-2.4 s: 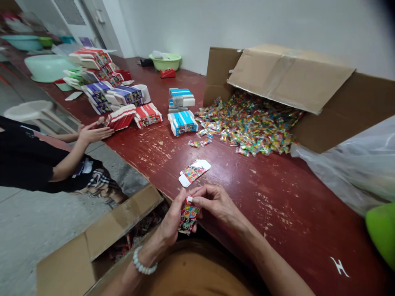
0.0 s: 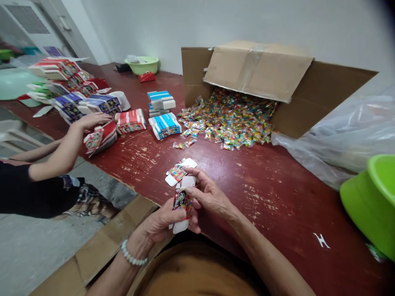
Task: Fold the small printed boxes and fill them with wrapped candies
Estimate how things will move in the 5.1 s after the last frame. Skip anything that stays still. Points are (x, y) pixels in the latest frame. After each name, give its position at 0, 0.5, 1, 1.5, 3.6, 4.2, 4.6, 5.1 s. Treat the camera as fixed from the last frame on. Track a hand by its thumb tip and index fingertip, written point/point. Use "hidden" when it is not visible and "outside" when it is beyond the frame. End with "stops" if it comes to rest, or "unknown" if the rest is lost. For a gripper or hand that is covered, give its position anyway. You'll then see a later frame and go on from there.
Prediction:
small red printed box: (183, 203) (180, 195) (187, 210) (182, 214) (165, 232) (185, 212) (183, 215) (179, 216)
wrapped candy: hidden hidden hidden hidden (220, 160) (186, 194) hidden hidden
left hand: (187, 213)/(197, 208) (192, 197)/(190, 195) (187, 201)/(182, 196) (182, 192)/(190, 192) (177, 223)/(179, 213) (190, 200)/(192, 193) (187, 195)/(190, 186) (172, 186)/(191, 185)
right hand: (186, 189)/(183, 172) (184, 187)/(185, 181) (189, 192)/(190, 195) (188, 196)/(187, 197) (219, 155)/(217, 158) (195, 186)/(191, 189) (185, 199)/(184, 193) (179, 198)/(183, 201)

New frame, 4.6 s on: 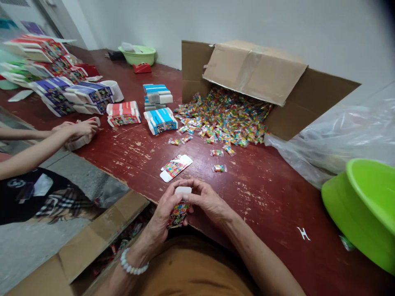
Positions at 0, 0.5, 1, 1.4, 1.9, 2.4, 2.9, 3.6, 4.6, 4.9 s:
small red printed box: (178, 210) (174, 212) (163, 217) hidden hidden hidden hidden hidden hidden hidden
small red printed box: (176, 167) (176, 167) (176, 167) (176, 167) (178, 165) (178, 161) (183, 170) (185, 182) (189, 186) (185, 181)
left hand: (183, 191)/(186, 182) (168, 182)/(187, 182) (169, 195)/(176, 186) (141, 195)/(137, 185) (176, 172)/(171, 167) (172, 161)/(166, 165) (178, 169)/(175, 169) (194, 189)/(198, 185) (199, 198)/(200, 191) (194, 190)/(191, 186)
right hand: (182, 195)/(180, 189) (176, 194)/(179, 197) (175, 199)/(171, 200) (176, 168)/(180, 155) (181, 164)/(183, 153) (181, 162)/(185, 149) (185, 164)/(189, 162) (192, 172)/(195, 174) (192, 196)/(184, 168) (188, 192)/(190, 155)

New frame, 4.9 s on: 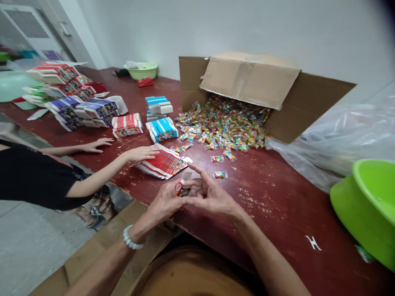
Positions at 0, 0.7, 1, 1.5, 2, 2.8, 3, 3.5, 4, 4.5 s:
small red printed box: (183, 189) (190, 200) (184, 206) (182, 207) (183, 207) (152, 268) (147, 256) (171, 218) (173, 219) (174, 220)
wrapped candy: (220, 174) (220, 174) (220, 174) (220, 174) (220, 174) (220, 176) (208, 185) (177, 200) (178, 206) hidden
left hand: (193, 198)/(190, 193) (189, 196)/(182, 183) (185, 191)/(187, 192) (180, 185)/(192, 200) (181, 184)/(194, 200) (151, 270)/(160, 250) (151, 253)/(157, 245) (180, 209)/(181, 203) (172, 197)/(182, 195) (175, 197)/(181, 194)
right hand: (186, 200)/(188, 163) (192, 187)/(193, 178) (188, 189)/(192, 191) (188, 190)/(188, 193) (188, 190)/(186, 192) (217, 177)/(221, 177) (205, 183)/(205, 185) (184, 197)/(183, 189) (184, 193)/(186, 189) (182, 205)/(181, 198)

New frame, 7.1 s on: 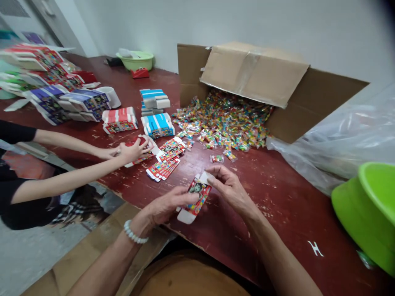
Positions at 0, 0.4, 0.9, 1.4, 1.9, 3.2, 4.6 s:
small red printed box: (196, 197) (190, 210) (190, 219) (184, 202) (187, 202) (184, 216) (175, 196)
wrapped candy: (217, 159) (217, 159) (217, 159) (217, 159) (217, 159) (217, 159) (196, 190)
left hand: (197, 197)/(204, 197) (202, 231)/(200, 232) (200, 237)/(196, 244) (200, 205)/(196, 208) (191, 204)/(179, 185) (185, 190)/(195, 200) (174, 197)/(169, 191)
right hand: (208, 179)/(206, 173) (195, 206)/(201, 202) (205, 222)/(189, 197) (191, 200)/(188, 189) (193, 192)/(196, 180) (192, 194)/(192, 196) (196, 184)/(195, 184)

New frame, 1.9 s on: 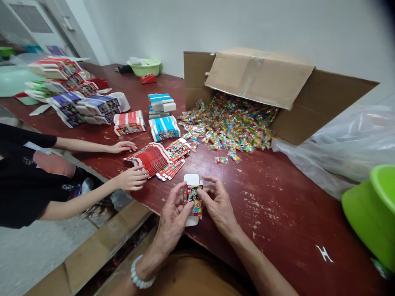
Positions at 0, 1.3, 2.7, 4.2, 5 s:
small red printed box: (193, 200) (191, 213) (182, 194) (185, 211) (155, 216)
wrapped candy: (221, 160) (221, 160) (202, 189) hidden hidden
left hand: (197, 202)/(185, 184) (192, 188)/(200, 199) (181, 195)/(176, 189) (182, 181)/(201, 190) (156, 202)/(164, 202)
right hand: (198, 190)/(202, 179) (198, 193)/(198, 195) (202, 183)/(201, 183) (188, 193)/(188, 195) (204, 174)/(201, 173)

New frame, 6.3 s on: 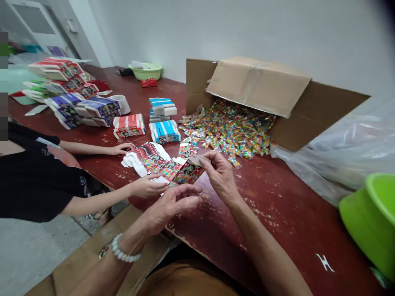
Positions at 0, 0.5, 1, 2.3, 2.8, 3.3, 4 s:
small red printed box: (189, 172) (199, 207) (191, 203) (188, 213) (190, 210) (190, 277) (186, 229)
wrapped candy: (234, 162) (234, 162) (234, 162) (234, 162) (234, 162) (235, 162) (190, 212)
left hand: (199, 197)/(204, 193) (198, 197)/(212, 210) (205, 207)/(201, 202) (187, 188)/(196, 206) (186, 185)/(199, 192) (186, 273)/(183, 260) (197, 238)/(200, 223)
right hand: (202, 159)/(202, 161) (205, 178)/(206, 178) (197, 194)/(194, 179) (194, 194)/(194, 198) (197, 199)/(193, 205) (235, 165)/(238, 164) (193, 213)/(192, 212)

